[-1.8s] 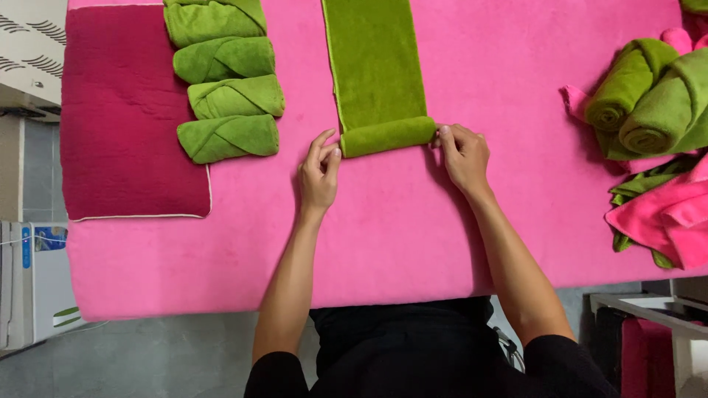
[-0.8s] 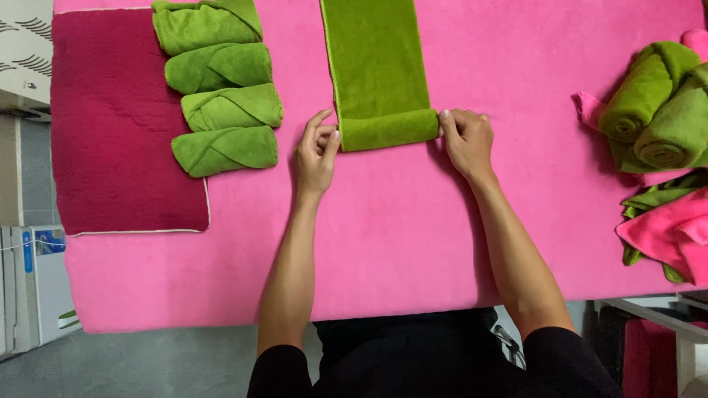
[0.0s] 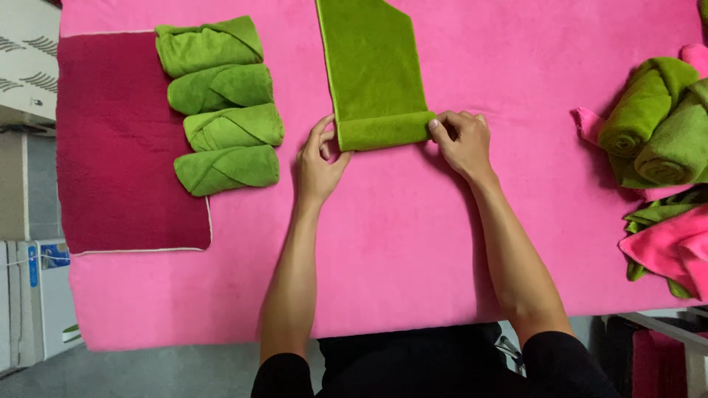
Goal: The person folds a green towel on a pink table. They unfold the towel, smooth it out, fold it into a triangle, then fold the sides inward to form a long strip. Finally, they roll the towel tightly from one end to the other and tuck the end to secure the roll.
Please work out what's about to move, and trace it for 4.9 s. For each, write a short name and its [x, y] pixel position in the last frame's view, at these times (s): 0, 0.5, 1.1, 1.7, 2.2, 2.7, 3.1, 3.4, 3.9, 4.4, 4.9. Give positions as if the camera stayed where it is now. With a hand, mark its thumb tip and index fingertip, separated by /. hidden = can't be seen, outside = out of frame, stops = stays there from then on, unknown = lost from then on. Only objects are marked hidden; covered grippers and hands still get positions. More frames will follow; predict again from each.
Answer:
green towel: [376, 86] [372, 63] [362, 19] [362, 31] [366, 41] [362, 34] [364, 35] [368, 41] [367, 41] [369, 50] [374, 52]
left hand: [348, 154]/[332, 117] [341, 117]/[325, 95] [308, 56]/[306, 36] [339, 97]/[313, 51] [346, 111]/[331, 72] [344, 91]/[319, 55] [339, 100]/[326, 49] [351, 96]/[329, 53] [345, 88]/[327, 58] [350, 91]/[327, 57] [351, 93]/[337, 51]
right hand: [433, 120]/[434, 129] [433, 82]/[433, 104] [428, 22]/[415, 44] [405, 76]/[417, 47] [408, 88]/[404, 45] [406, 63]/[404, 25] [407, 53]/[404, 28] [412, 50]/[404, 33] [402, 86]/[399, 32] [405, 74]/[404, 43] [409, 56]/[412, 50]

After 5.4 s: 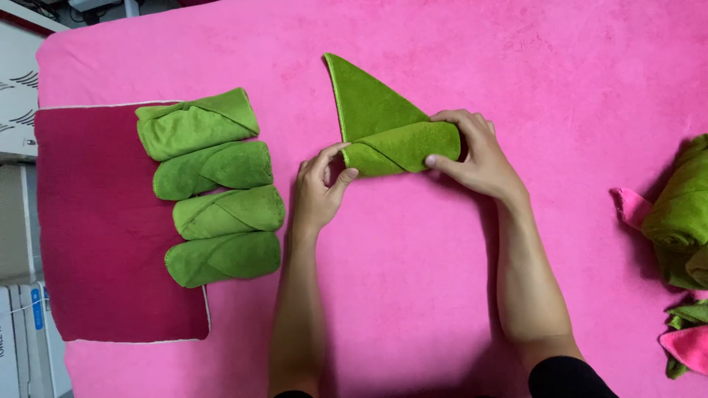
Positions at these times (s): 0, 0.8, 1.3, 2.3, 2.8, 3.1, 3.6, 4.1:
green towel: [391, 134] [396, 152] [397, 150] [401, 157] [398, 154] [399, 161] [399, 157] [394, 163]
left hand: [356, 172]/[345, 145] [360, 180]/[347, 142] [372, 193]/[356, 143] [379, 189]/[350, 134] [369, 180]/[344, 151] [358, 170]/[346, 162] [377, 188]/[352, 137] [355, 170]/[344, 154]
right hand: [429, 160]/[432, 117] [433, 150]/[436, 139] [429, 184]/[431, 124] [439, 137]/[431, 122] [431, 178]/[431, 117] [430, 165]/[426, 122] [440, 138]/[425, 117] [445, 148]/[423, 122]

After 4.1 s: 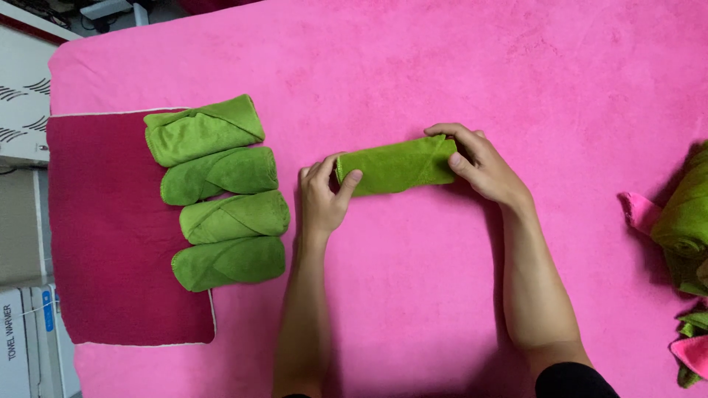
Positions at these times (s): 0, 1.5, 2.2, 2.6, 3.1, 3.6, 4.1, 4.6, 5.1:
green towel: [396, 166] [406, 166] [428, 219] [431, 230] [432, 234] stops
left hand: [358, 173]/[346, 156] [367, 179]/[352, 153] [393, 194]/[387, 179] [401, 201]/[392, 183] [401, 207]/[387, 195] [402, 210]/[392, 193] [393, 197]/[390, 192] [396, 189]/[394, 185] [401, 197]/[397, 192]
right hand: [447, 152]/[425, 125] [448, 142]/[423, 147] [403, 188]/[391, 165] [400, 186]/[399, 183] [404, 194]/[400, 193] [400, 189]/[397, 193] [405, 192]/[398, 194] [404, 194]/[405, 203] [403, 193]/[405, 200]

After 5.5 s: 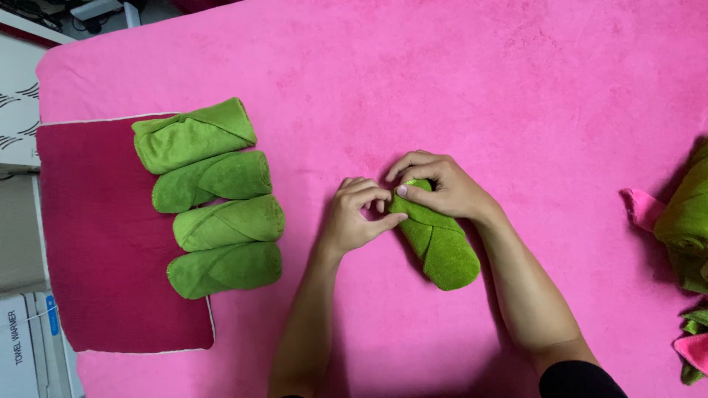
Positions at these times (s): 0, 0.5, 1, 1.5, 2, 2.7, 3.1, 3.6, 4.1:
green towel: [435, 235] [437, 237] [442, 240] [446, 244] [443, 245] [442, 245] [441, 248] [388, 188] [420, 182]
left hand: [405, 215]/[391, 202] [404, 220]/[393, 215] [412, 227]/[391, 228] [422, 233]/[391, 232] [411, 205]/[399, 223] [424, 237]/[403, 204] [425, 252]/[417, 194] [367, 186]/[342, 167] [315, 189]/[354, 160]
right hand: [396, 192]/[401, 198] [394, 192]/[404, 200] [397, 191]/[408, 201] [400, 184]/[410, 194] [400, 180]/[403, 190] [400, 178]/[397, 180] [405, 175]/[397, 174] [430, 166]/[401, 153] [453, 160]/[434, 136]

